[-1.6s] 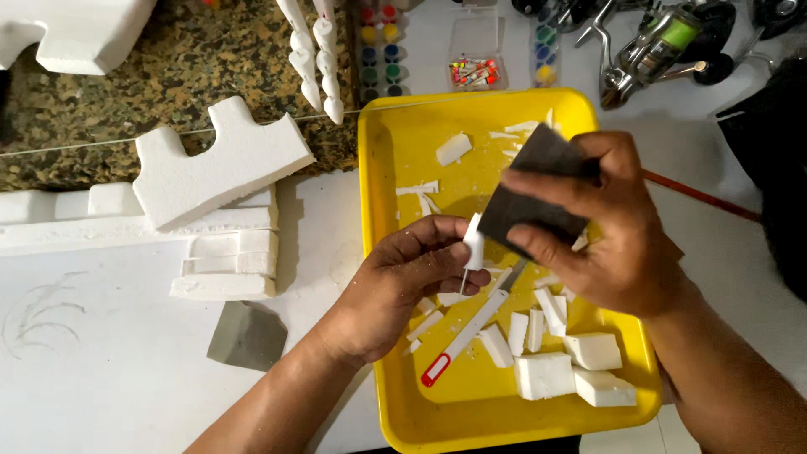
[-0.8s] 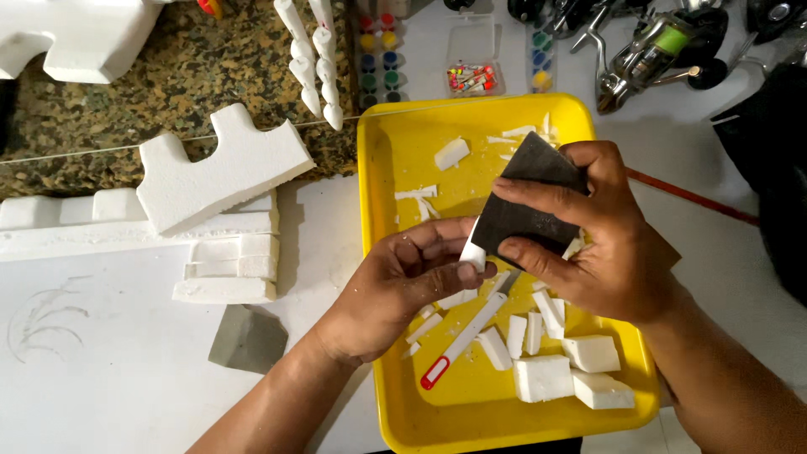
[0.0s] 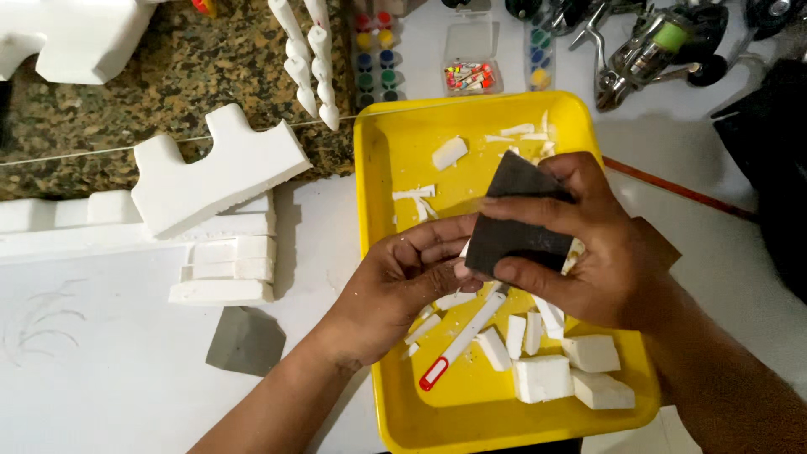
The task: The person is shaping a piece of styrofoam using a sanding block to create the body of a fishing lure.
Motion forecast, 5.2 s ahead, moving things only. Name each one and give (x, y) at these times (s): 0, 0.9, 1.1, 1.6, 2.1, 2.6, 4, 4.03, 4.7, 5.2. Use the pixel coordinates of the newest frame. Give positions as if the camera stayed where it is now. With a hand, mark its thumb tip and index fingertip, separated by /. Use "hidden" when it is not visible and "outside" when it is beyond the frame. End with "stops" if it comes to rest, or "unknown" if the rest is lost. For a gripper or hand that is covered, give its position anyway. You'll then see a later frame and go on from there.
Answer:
white styrofoam cone on a thin stick: (465, 248) (477, 243) (465, 254) (478, 247) (473, 244) (466, 239) (463, 227) (465, 226) (465, 233) (467, 235)
dark gray sandpaper sheet: (523, 221) (564, 173) (525, 220) (546, 188) (542, 192) (540, 201) (519, 210) (521, 208) (531, 193) (531, 194)
left hand: (469, 274)/(484, 223) (474, 278)/(484, 219) (476, 280)/(487, 224) (479, 282)/(486, 222) (477, 282)/(478, 219) (472, 274)/(472, 225) (462, 265)/(469, 220) (456, 257)/(468, 219) (449, 243)/(462, 221) (450, 246)/(461, 224)
right hand: (503, 267)/(490, 203) (540, 206)/(545, 143) (507, 264)/(495, 205) (521, 235)/(526, 175) (523, 238)/(529, 177) (524, 249)/(526, 191) (506, 243)/(494, 195) (507, 243)/(494, 194) (511, 225)/(507, 176) (517, 242)/(516, 182)

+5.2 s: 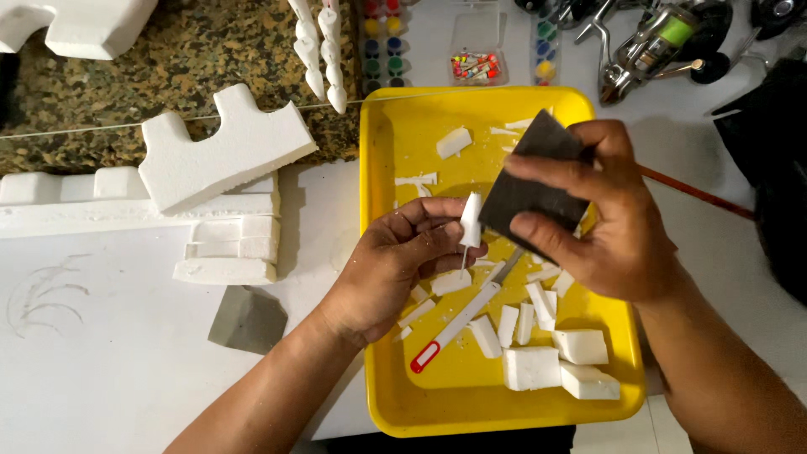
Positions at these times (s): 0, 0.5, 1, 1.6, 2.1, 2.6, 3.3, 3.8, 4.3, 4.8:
white styrofoam cone on a thin stick: (472, 221) (469, 219) (471, 225) (469, 218) (474, 227) (480, 227) (478, 226) (475, 222) (481, 234) (483, 230)
dark gray sandpaper sheet: (537, 180) (519, 211) (535, 183) (517, 213) (535, 183) (560, 164) (571, 158) (532, 191) (541, 176) (563, 159)
left hand: (455, 230)/(466, 210) (458, 228)/(474, 213) (457, 235)/(477, 212) (461, 232)/(471, 212) (460, 236)/(476, 216) (464, 240)/(478, 216) (467, 243)/(478, 215) stops
right hand: (521, 228)/(523, 168) (507, 245)/(498, 189) (518, 221)/(514, 167) (504, 257)/(490, 200) (514, 223)/(515, 166) (535, 206)/(539, 145) (542, 189)/(554, 130) (513, 246)/(520, 177) (520, 225)/(524, 163) (537, 197)/(547, 134)

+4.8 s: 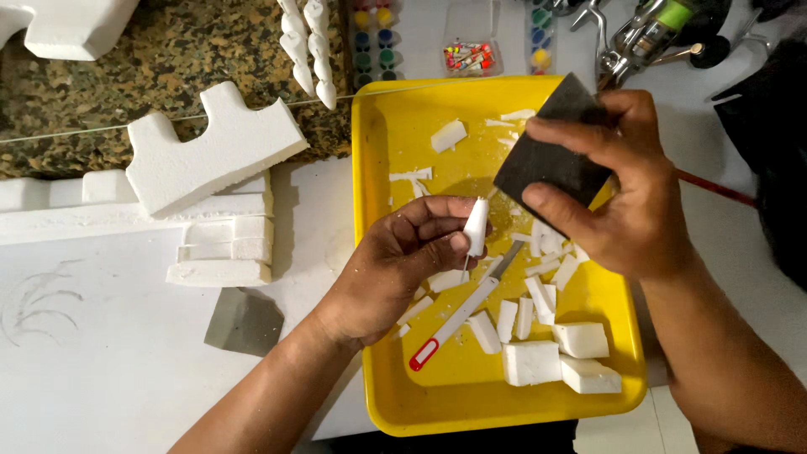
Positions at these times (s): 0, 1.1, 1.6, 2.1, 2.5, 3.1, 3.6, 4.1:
white styrofoam cone on a thin stick: (477, 227) (473, 226) (460, 229) (470, 231) (478, 227) (469, 224) (478, 224) (478, 219)
dark gray sandpaper sheet: (557, 151) (548, 157) (513, 204) (533, 177) (546, 161) (527, 190) (546, 163) (560, 157)
right hand: (531, 191)/(540, 126) (525, 203)/(532, 139) (497, 254)/(488, 189) (507, 218)/(510, 162) (519, 201)/(526, 144) (508, 231)/(503, 175) (516, 202)/(523, 145) (534, 193)/(545, 131)

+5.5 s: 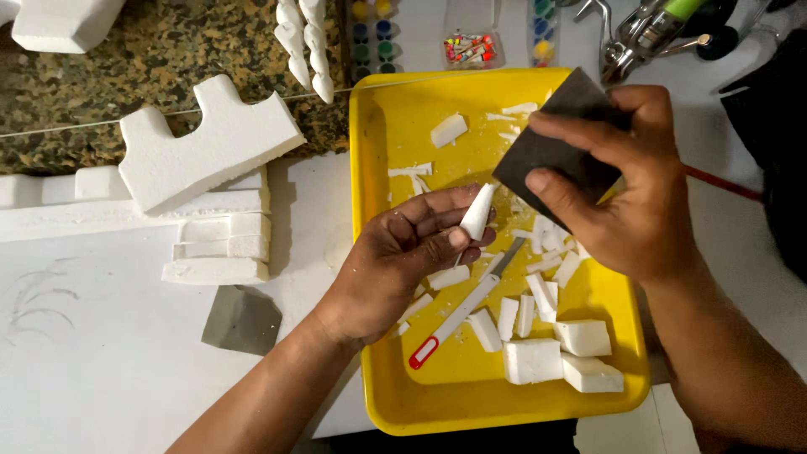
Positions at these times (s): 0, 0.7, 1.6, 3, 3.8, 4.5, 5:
white styrofoam cone on a thin stick: (478, 213) (476, 212) (475, 209) (474, 215) (470, 207) (479, 211) (495, 224)
dark gray sandpaper sheet: (562, 148) (546, 160) (562, 152) (537, 164) (547, 163) (557, 195) (551, 271)
left hand: (464, 238)/(480, 195) (459, 231)/(480, 191) (455, 227)/(476, 191) (456, 228)/(476, 187) (453, 225)/(469, 181) (452, 227)/(469, 186) (473, 253)/(455, 182)
right hand: (537, 175)/(545, 119) (533, 174)/(523, 134) (577, 160)/(553, 124) (545, 177)/(523, 141) (521, 245)/(535, 130) (541, 297)/(550, 155) (513, 240)/(502, 200)

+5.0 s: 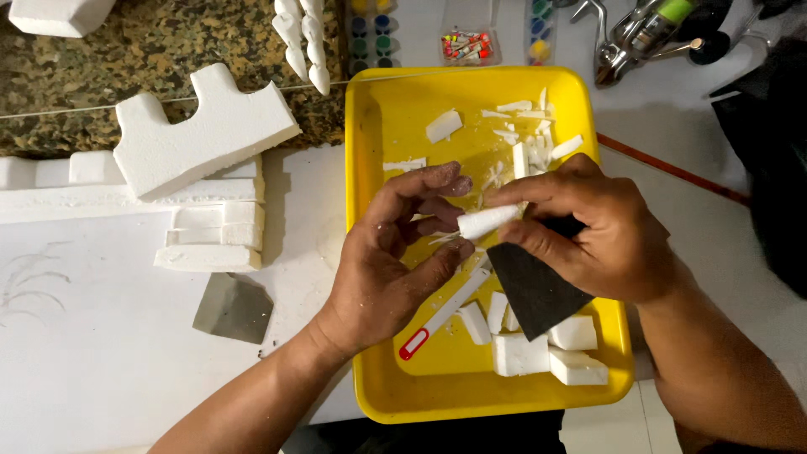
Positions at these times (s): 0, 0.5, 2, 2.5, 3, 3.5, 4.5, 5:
white styrofoam cone on a thin stick: (488, 221) (540, 203) (462, 214) (461, 217) (458, 216) (471, 240) (493, 234) (469, 209)
dark gray sandpaper sheet: (541, 267) (592, 253) (567, 159) (549, 163) (543, 207) (545, 292) (546, 246) (574, 178)
left hand: (465, 248)/(449, 178) (436, 221)/(455, 283) (451, 236)/(467, 175) (447, 235)/(469, 187) (452, 236)/(463, 178) (472, 260)/(462, 233) (473, 263)/(493, 220) (459, 238)/(474, 197)
right hand: (505, 237)/(495, 197) (557, 210)/(558, 181) (572, 202)/(566, 92) (548, 251)/(557, 139) (546, 221)/(533, 149) (496, 245)/(482, 220) (530, 201)/(512, 175) (541, 253)/(578, 149)

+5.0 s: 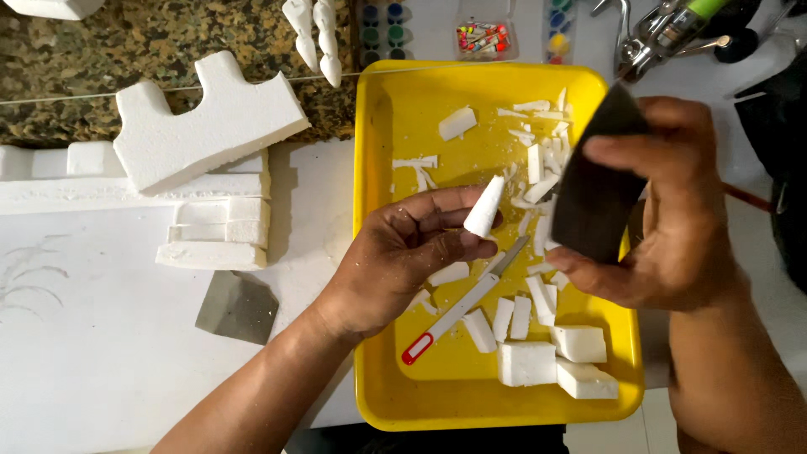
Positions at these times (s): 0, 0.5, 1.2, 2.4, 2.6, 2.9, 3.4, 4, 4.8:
dark gray sandpaper sheet: (599, 179) (546, 200) (585, 161) (577, 155) (544, 180) (545, 184) (599, 144) (570, 161) (570, 155)
right hand: (559, 256)/(606, 149) (502, 258)/(511, 203) (538, 225)/(570, 147) (552, 193)/(562, 132) (527, 215)/(524, 171) (538, 221)/(532, 179) (578, 182)/(591, 127) (534, 232)/(565, 143) (617, 205)/(570, 127)

